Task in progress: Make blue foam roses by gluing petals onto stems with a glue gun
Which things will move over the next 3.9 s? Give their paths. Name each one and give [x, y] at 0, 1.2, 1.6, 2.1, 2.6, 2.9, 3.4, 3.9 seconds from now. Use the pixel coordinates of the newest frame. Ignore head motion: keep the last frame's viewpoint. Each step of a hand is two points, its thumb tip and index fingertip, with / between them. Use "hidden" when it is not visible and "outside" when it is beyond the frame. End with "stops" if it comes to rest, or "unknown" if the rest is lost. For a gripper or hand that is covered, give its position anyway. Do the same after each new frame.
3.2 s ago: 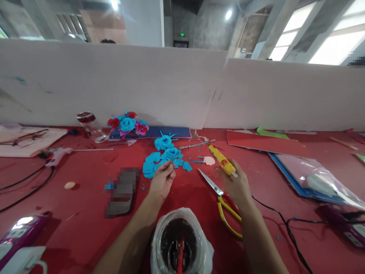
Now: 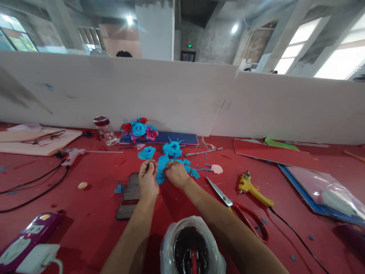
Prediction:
blue foam rose on stem: [147, 153] [152, 154] [151, 155] [153, 156] [160, 157] [156, 158] [159, 158] [153, 155]
left hand: [155, 161]/[153, 164] [158, 162]/[157, 164] [159, 162]/[159, 163] [163, 163]/[162, 163] [172, 166]/[168, 162] [166, 167]/[164, 164] [171, 165]/[169, 161] [169, 165]/[166, 165]
right hand: [167, 173]/[166, 174] [171, 177]/[168, 173] [168, 176]/[166, 175] [176, 165]/[173, 164] [173, 165]/[174, 163] [178, 161]/[178, 163] [175, 163]/[175, 167] [172, 166]/[174, 162]

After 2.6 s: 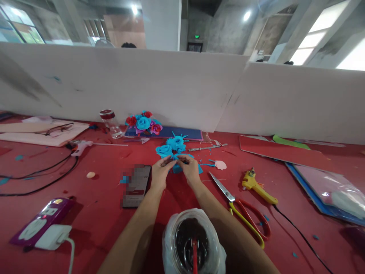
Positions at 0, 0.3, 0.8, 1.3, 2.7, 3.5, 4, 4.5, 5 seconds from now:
right hand: [176, 159]/[177, 157] [182, 156]/[181, 158] [178, 157]/[178, 161] [176, 160]/[177, 156] [178, 158]/[179, 161] [182, 156]/[181, 159] [183, 156]/[182, 154] [174, 163]/[174, 160] [176, 162]/[175, 159]

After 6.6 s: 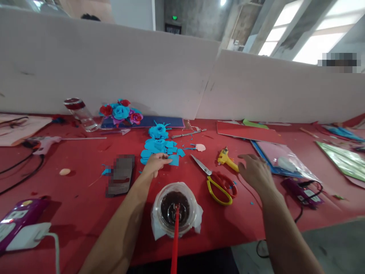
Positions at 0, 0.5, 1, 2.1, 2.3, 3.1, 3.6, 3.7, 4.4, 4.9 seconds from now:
yellow glue gun: [227, 161] [227, 159] [219, 137] [194, 160] [194, 160] [192, 162] [193, 160] [193, 159] [206, 150] [216, 153]
blue foam rose on stem: [156, 146] [166, 148] [166, 148] [168, 147] [167, 147] [175, 152] [175, 153] [176, 152] [176, 153] [177, 157]
right hand: [239, 164]/[236, 157] [228, 164]/[230, 159] [211, 143]/[213, 148] [191, 165]/[191, 165] unknown

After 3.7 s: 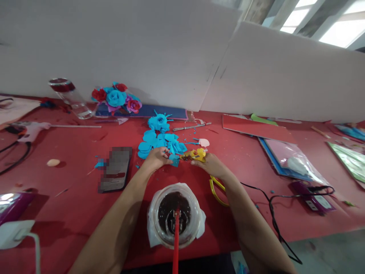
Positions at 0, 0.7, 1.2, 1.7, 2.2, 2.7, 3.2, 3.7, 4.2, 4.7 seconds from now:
yellow glue gun: [196, 155] [210, 145] [221, 150] [228, 154] stops
blue foam rose on stem: [177, 147] [177, 147] [178, 152] [177, 154] [165, 131] [173, 136] [174, 137] [175, 137] [181, 139] [181, 139]
blue foam petal: [175, 160] [175, 160] [181, 154] [187, 147] [194, 140] [194, 141] [193, 142] [192, 142] [195, 143] [195, 142]
left hand: [172, 163]/[168, 157] [173, 163]/[168, 158] [177, 157]/[175, 149] [179, 159]/[175, 152] [170, 141]/[169, 146] [178, 147]/[176, 148] [180, 149]/[179, 147] [182, 149]/[181, 146] stops
right hand: [191, 161]/[192, 161] [203, 149]/[204, 146] [216, 150]/[213, 141] [185, 155]/[182, 154] [198, 139]/[195, 140] [197, 140]/[192, 139] [195, 141]/[189, 140] [194, 142]/[188, 140] stops

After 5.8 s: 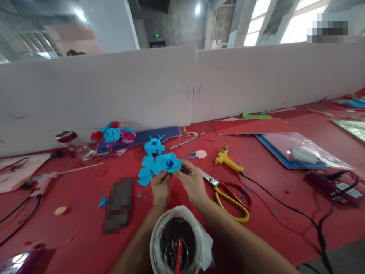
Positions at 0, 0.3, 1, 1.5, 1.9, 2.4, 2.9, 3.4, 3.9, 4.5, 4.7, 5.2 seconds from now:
blue foam rose on stem: [170, 163] [170, 163] [172, 164] [171, 164] [182, 158] [182, 156] [183, 154] [182, 155] [170, 165] [168, 168] [168, 169] [165, 164]
right hand: [173, 168]/[171, 163] [172, 170]/[170, 163] [174, 171]/[170, 171] [174, 171]/[169, 171] [180, 165]/[179, 167] [180, 164]/[179, 165] [181, 163]/[180, 162] [179, 164]/[178, 165] [172, 175]/[168, 171] [169, 176]/[166, 172] [169, 177]/[166, 174] [170, 176]/[168, 175]

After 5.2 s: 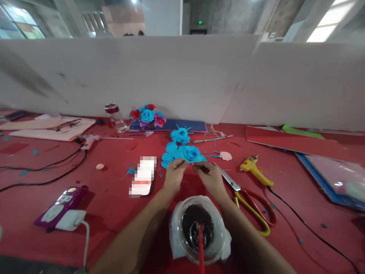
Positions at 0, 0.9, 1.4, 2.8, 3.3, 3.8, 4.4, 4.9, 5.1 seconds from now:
blue foam rose on stem: [191, 155] [192, 158] [192, 155] [196, 163] [190, 156] [192, 156] [190, 157] stops
right hand: [194, 167]/[191, 165] [207, 158]/[200, 165] [208, 158]/[205, 157] [208, 158]/[207, 168] [198, 166]/[196, 165] [195, 168]/[194, 174] [192, 167]/[191, 172] [194, 165]/[192, 165] [195, 166]/[192, 165]

